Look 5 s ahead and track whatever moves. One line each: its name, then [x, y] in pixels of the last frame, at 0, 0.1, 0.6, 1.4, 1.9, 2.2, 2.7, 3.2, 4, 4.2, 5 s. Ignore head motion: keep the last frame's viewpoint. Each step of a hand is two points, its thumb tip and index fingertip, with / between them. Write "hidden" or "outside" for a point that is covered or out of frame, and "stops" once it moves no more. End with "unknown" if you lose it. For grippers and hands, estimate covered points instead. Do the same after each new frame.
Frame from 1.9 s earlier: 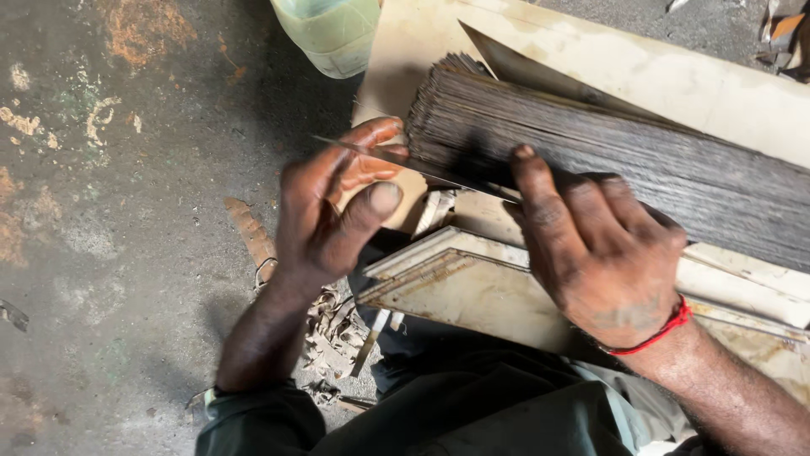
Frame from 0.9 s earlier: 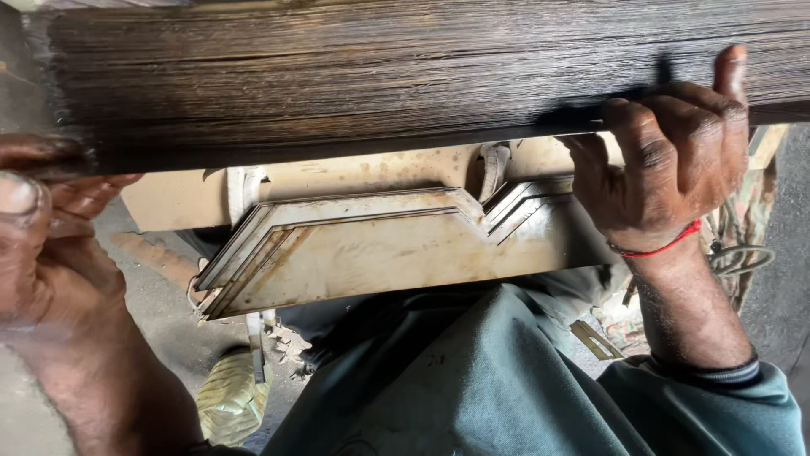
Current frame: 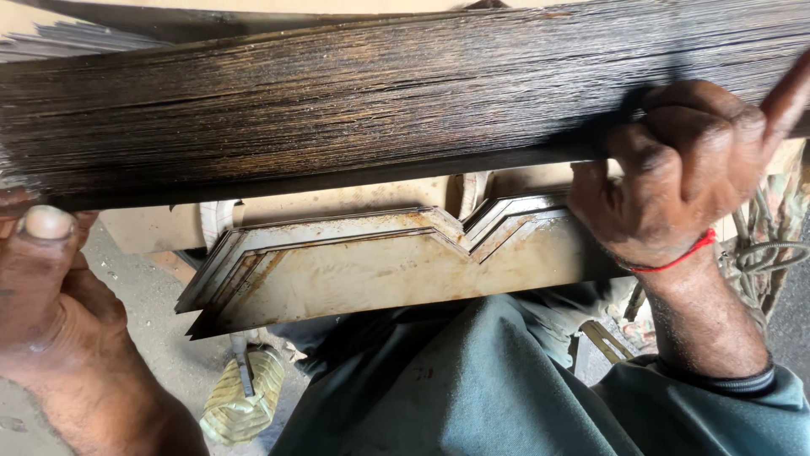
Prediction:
thin pointed steel lamination sheet: [430, 170] [435, 164] [454, 187] [470, 152] [464, 146] [459, 149] hidden hidden hidden hidden hidden
thin pointed steel lamination sheet: [471, 279] [471, 279] [471, 279] [471, 279] [471, 279] [471, 279] [471, 279] [471, 279] [478, 275] [473, 276] [442, 204]
left hand: [59, 236]/[54, 229] [56, 231]/[50, 224] [47, 259]/[48, 232] [247, 189]/[215, 207] [288, 181]/[254, 176] [295, 177]/[264, 176] [311, 162]/[277, 161] [284, 153]/[272, 155] [245, 139]/[245, 155] [364, 206]/[357, 201] [521, 197]/[539, 173]
right hand: [595, 151]/[619, 137] [589, 146]/[616, 130] [631, 155]/[646, 169] [657, 130]/[640, 139] [674, 126]/[650, 131] [668, 124]/[657, 132] [686, 124]/[672, 133] [695, 107]/[687, 110] [512, 276]/[506, 230] [506, 293]/[479, 238] [744, 206]/[763, 202]

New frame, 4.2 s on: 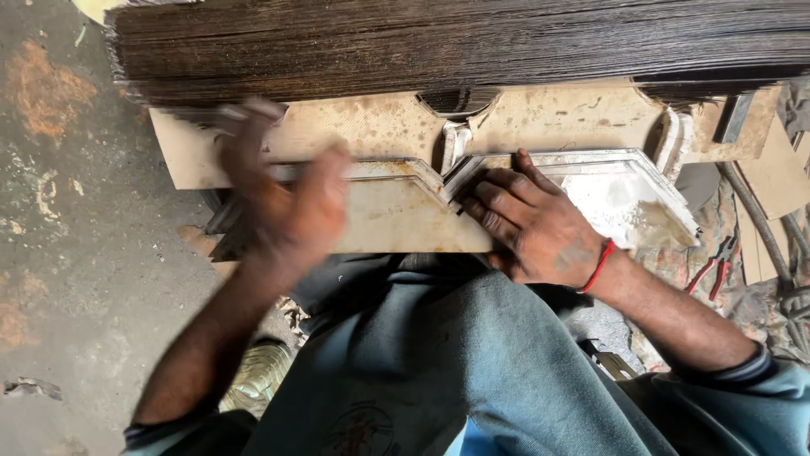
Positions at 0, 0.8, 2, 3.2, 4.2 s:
thin pointed steel lamination sheet: [456, 234] [416, 134] [499, 175] [505, 193] [640, 101]
left hand: [362, 155]/[353, 143] [490, 151]/[505, 130] [489, 166]/[497, 161] [492, 190]/[485, 194] [652, 67]/[654, 67]
right hand: [487, 257]/[461, 198] [697, 172]/[717, 170] [702, 120]/[739, 120] [706, 116]/[739, 121] [722, 114]/[736, 110]

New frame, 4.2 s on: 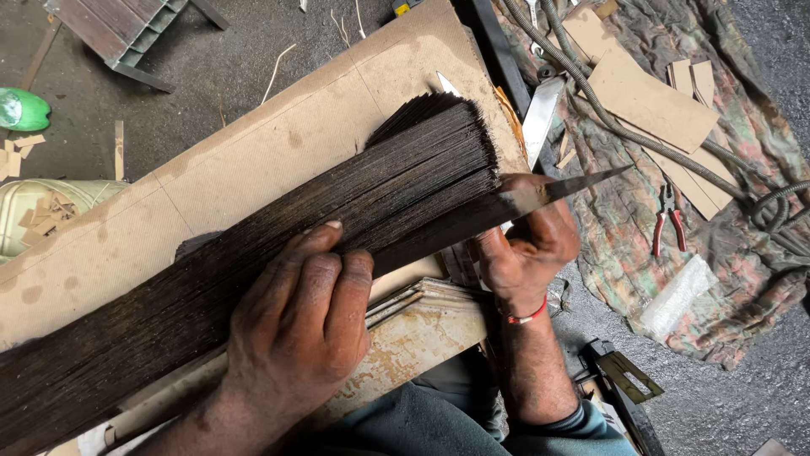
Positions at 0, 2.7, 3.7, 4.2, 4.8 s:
thin pointed steel lamination sheet: [380, 262] [226, 360] stops
small flat metal knife: [494, 217] [494, 217] [416, 323] [443, 287] [323, 342]
left hand: [345, 260]/[354, 251] [165, 376]/[177, 390] [170, 380]/[181, 384] stops
right hand: [483, 209]/[500, 191] [522, 239]/[515, 218] [478, 319]/[466, 287] [472, 282]/[463, 268] [409, 361]/[359, 339]

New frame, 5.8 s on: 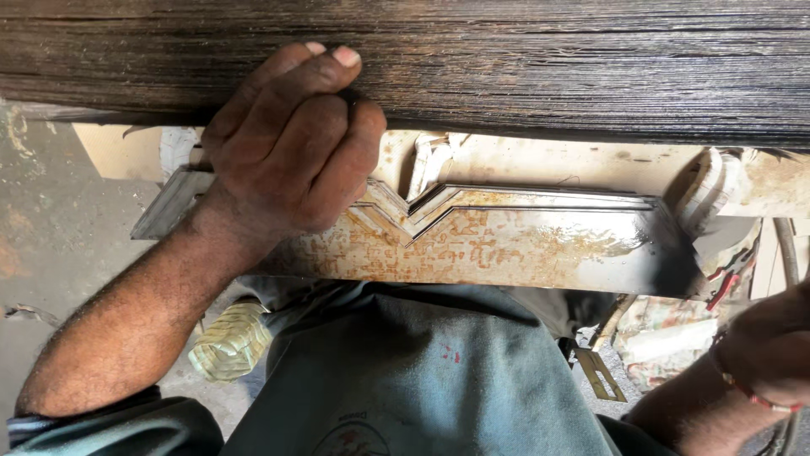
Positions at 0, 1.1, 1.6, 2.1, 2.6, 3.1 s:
left hand: [357, 97]/[361, 104] [388, 110]/[384, 106] [365, 116]/[352, 130] [354, 127]/[337, 145] [341, 139]/[323, 144] [314, 135]/[319, 127]

